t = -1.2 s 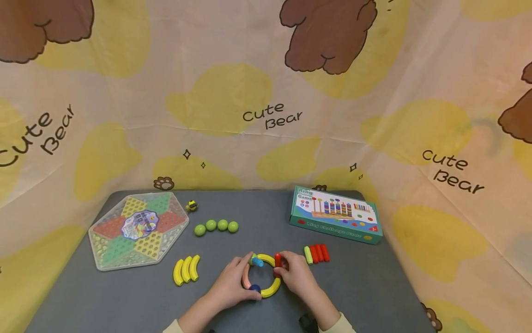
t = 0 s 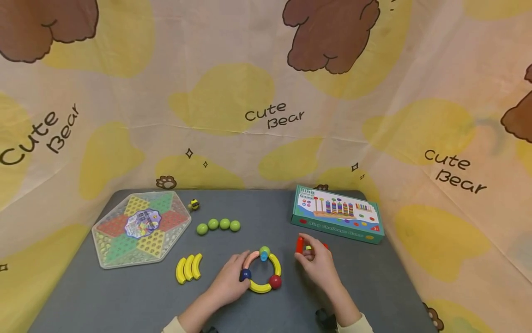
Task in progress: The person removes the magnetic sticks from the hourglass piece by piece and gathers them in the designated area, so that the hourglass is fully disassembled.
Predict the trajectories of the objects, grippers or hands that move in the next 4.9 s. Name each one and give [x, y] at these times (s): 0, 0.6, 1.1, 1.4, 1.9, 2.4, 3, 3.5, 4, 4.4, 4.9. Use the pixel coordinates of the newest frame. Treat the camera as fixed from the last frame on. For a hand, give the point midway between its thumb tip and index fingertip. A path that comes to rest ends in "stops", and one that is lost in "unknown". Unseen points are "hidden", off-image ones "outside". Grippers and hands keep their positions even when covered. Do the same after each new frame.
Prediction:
short red magnetic stick: [300, 244] [316, 241] [329, 240] [334, 244] [332, 248] stops
short light blue magnetic stick: [264, 256] [267, 258] [270, 259] [272, 262] [272, 262] [274, 262] [273, 262] [272, 263] [271, 264] [271, 258] [285, 250]
curved yellow magnetic stick: [276, 264] [279, 267] [280, 274] [280, 279] [280, 279] [281, 280] [279, 280] [279, 282] [275, 287] [275, 287] [279, 282]
curved pink magnetic stick: [251, 257] [254, 257] [259, 255] [263, 256] stops
red magnetic ball: [275, 281] [275, 285] [270, 289] [267, 292] [267, 292] stops
dark blue magnetic ball: [246, 275] [246, 273] [247, 267] [249, 265] stops
green magnetic ball: [264, 251] [269, 252] [274, 256] [278, 261] stops
right hand: [294, 246] [311, 241] [326, 240] [331, 243] [330, 247] [328, 240] [301, 243] [274, 257] [263, 270] [264, 264] [278, 250]

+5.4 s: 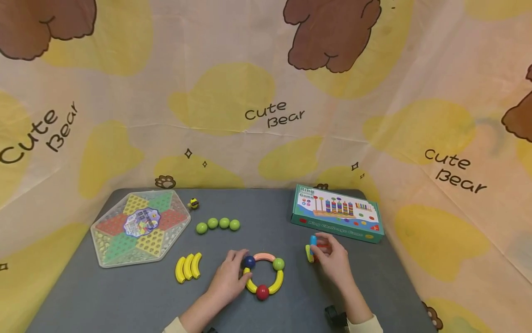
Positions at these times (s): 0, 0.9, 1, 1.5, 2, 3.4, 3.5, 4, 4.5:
short light blue magnetic stick: [313, 240] [335, 245] stops
curved yellow magnetic stick: [249, 283] [252, 279] [252, 278] [253, 274] [253, 275] [244, 275] [244, 274] [236, 266] [212, 259]
left hand: [248, 265] [256, 282] [256, 283] [257, 288] [257, 289] [247, 280] [247, 279] [240, 268] [214, 259]
right hand: [310, 241] [335, 246] [335, 246] [312, 241] [277, 260] stops

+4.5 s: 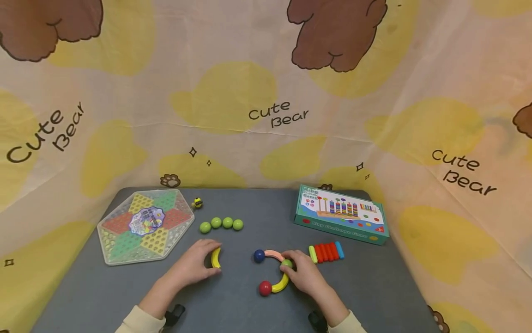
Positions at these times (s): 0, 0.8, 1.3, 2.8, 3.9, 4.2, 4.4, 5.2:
curved yellow magnetic stick: [214, 258] [205, 264] stops
red magnetic ball: [265, 289] [265, 288] [264, 288] [259, 282] [248, 224] [249, 222] [249, 224] [253, 226]
left hand: [217, 258] [211, 263] [253, 282] [262, 291] [249, 225] [249, 224] [249, 226] [268, 247]

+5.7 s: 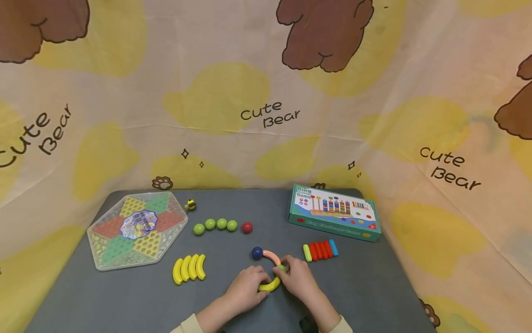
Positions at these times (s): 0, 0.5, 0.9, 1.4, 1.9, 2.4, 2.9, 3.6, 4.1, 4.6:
curved yellow magnetic stick: [270, 287] [263, 283] [259, 277] [261, 280] [261, 273] [252, 272] [235, 267] [233, 265] [209, 265] [208, 267]
green magnetic ball: [281, 269] [280, 268] [278, 270] [276, 275] [275, 282] stops
left hand: [268, 293] [257, 285] [259, 277] [258, 279] [266, 285] [255, 286] [238, 271] [236, 266] [213, 266] [221, 264]

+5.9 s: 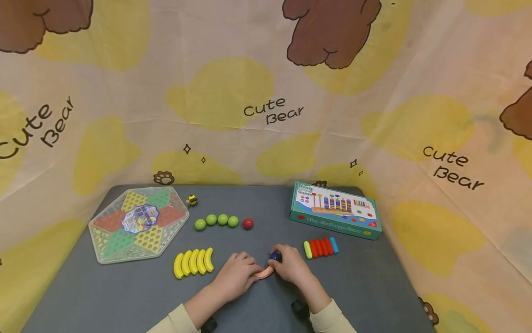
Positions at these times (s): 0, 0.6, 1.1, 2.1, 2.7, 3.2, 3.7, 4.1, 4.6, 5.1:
curved pink magnetic stick: [264, 274] [261, 284] [259, 283] [250, 275] [251, 272] [252, 273] [252, 274] [251, 274] [251, 274] [243, 266]
dark blue magnetic ball: [275, 257] [275, 240] [267, 225] [259, 223] stops
green magnetic ball: hidden [252, 265] [256, 261] [257, 261] [260, 256] [264, 251] [274, 244] [273, 228] [270, 224] [270, 225]
left hand: [258, 278] [254, 282] [257, 268] [254, 275] [254, 275] [254, 277] [257, 277] [256, 277] [255, 277] [246, 269]
right hand: [267, 259] [267, 240] [262, 225] [262, 224] [254, 258] [258, 253] [268, 246] [268, 229] [265, 224] [268, 226]

